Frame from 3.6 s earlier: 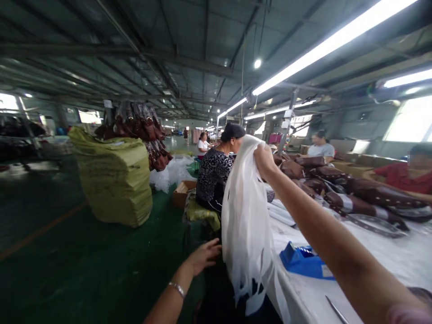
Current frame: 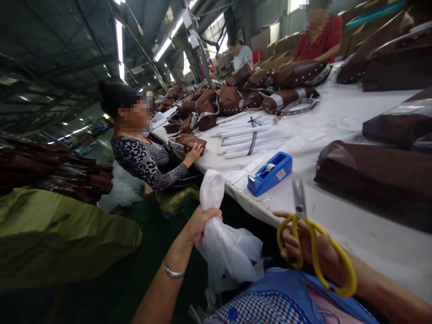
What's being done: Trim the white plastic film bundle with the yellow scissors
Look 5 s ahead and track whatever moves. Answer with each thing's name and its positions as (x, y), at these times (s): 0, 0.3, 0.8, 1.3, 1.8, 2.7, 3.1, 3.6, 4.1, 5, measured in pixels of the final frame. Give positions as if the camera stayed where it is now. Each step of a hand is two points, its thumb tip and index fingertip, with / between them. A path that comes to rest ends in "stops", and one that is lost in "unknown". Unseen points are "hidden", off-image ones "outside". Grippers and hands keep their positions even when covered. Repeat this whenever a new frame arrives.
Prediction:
white plastic film strip bundle: (221, 232) (222, 234) (223, 234) (224, 234) (226, 227) (229, 234) (225, 244) (226, 250) (223, 252) (222, 255)
yellow-handled scissors: hidden (284, 239) (276, 234) (272, 239) (275, 229) (279, 247) (280, 266) (280, 270) (273, 268) (271, 268)
left hand: (221, 211)/(220, 213) (226, 215)/(223, 215) (231, 217)/(225, 214) (234, 219)/(232, 213) (233, 223)/(231, 212) (231, 234)/(229, 228) (225, 246)/(221, 240) (226, 254)/(222, 246) (220, 255)/(220, 250) (220, 258)/(220, 254)

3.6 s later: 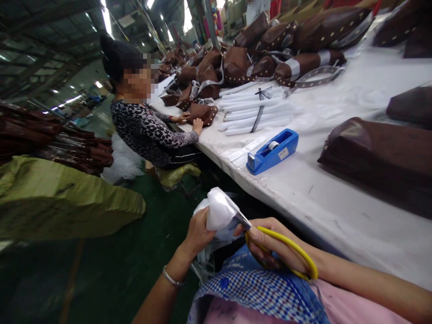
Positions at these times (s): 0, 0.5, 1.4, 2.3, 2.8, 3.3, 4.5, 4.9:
white plastic film strip bundle: (219, 221) (216, 222) (215, 224) (209, 222) (209, 221) (208, 223) (208, 231) (212, 233)
yellow-handled scissors: (269, 241) (262, 239) (260, 239) (253, 237) (253, 237) (253, 241) (253, 242) (247, 239)
left hand: (219, 223)/(216, 217) (213, 224)/(213, 220) (213, 226)/(213, 223) (205, 223)/(205, 223) (204, 224)/(205, 225) (202, 230)/(204, 227) (201, 232)/(203, 220) (206, 234)/(207, 234)
right hand: (248, 228)/(243, 243) (243, 228)/(241, 243) (242, 229)/(242, 246) (234, 227)/(231, 241) (234, 228)/(229, 240) (235, 232)/(233, 245) (242, 238)/(235, 249) (235, 229)/(235, 248)

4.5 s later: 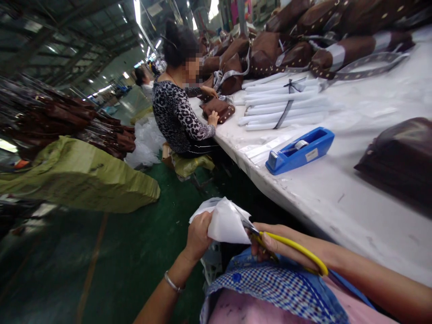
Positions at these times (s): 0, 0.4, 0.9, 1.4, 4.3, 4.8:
white plastic film strip bundle: (221, 225) (224, 226) (229, 233) hidden hidden (275, 173)
yellow-handled scissors: (273, 245) (265, 240) (273, 231) (259, 220) hidden (421, 204)
left hand: (214, 224)/(217, 213) (220, 228)/(219, 227) (221, 231)/(224, 226) unknown
right hand: (263, 238)/(251, 248) (255, 227)/(251, 247) (260, 209)/(249, 224) (245, 223)/(242, 196) (294, 171)/(281, 128) (264, 157)/(250, 150)

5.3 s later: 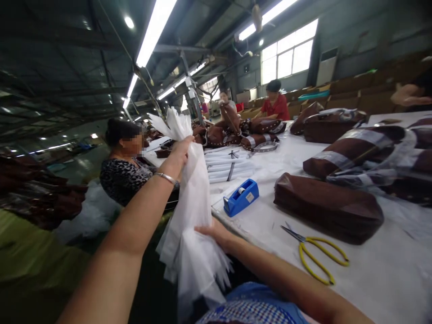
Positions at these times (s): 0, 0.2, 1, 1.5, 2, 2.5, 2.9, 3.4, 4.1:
white plastic film strip bundle: (192, 207) (204, 192) (241, 136) (226, 160) (221, 161) stops
left hand: (197, 136)/(194, 139) (209, 145)/(206, 147) (264, 155)/(255, 151) (230, 191)/(229, 179) (235, 183)/(234, 180) (238, 182)/(238, 188) (232, 177)/(233, 183) (235, 205)/(230, 192) (246, 210)/(239, 192)
right hand: (198, 229)/(195, 216) (197, 231)/(198, 216) (215, 193)/(206, 194) (215, 224)/(211, 220) (240, 201)/(231, 195) (246, 195)/(237, 189) (251, 197)/(263, 192) (250, 184)/(254, 183) (264, 213)/(263, 205)

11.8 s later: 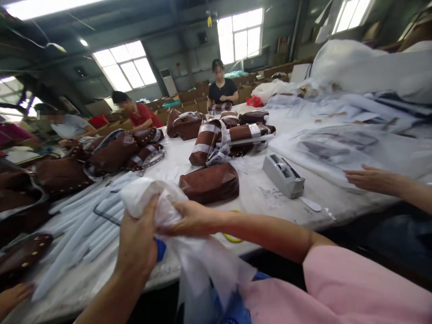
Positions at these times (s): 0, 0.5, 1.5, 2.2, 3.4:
loose bunch of white film strips: (179, 229) (250, 214) (265, 191) (263, 194) hidden
left hand: (159, 193)/(153, 184) (205, 204)/(242, 200) (260, 170)/(250, 165) (261, 204)/(262, 198) outside/(181, 314)
right hand: (157, 236)/(159, 223) (244, 202)/(237, 202) (268, 188)/(264, 190) (270, 216)/(263, 208) unknown

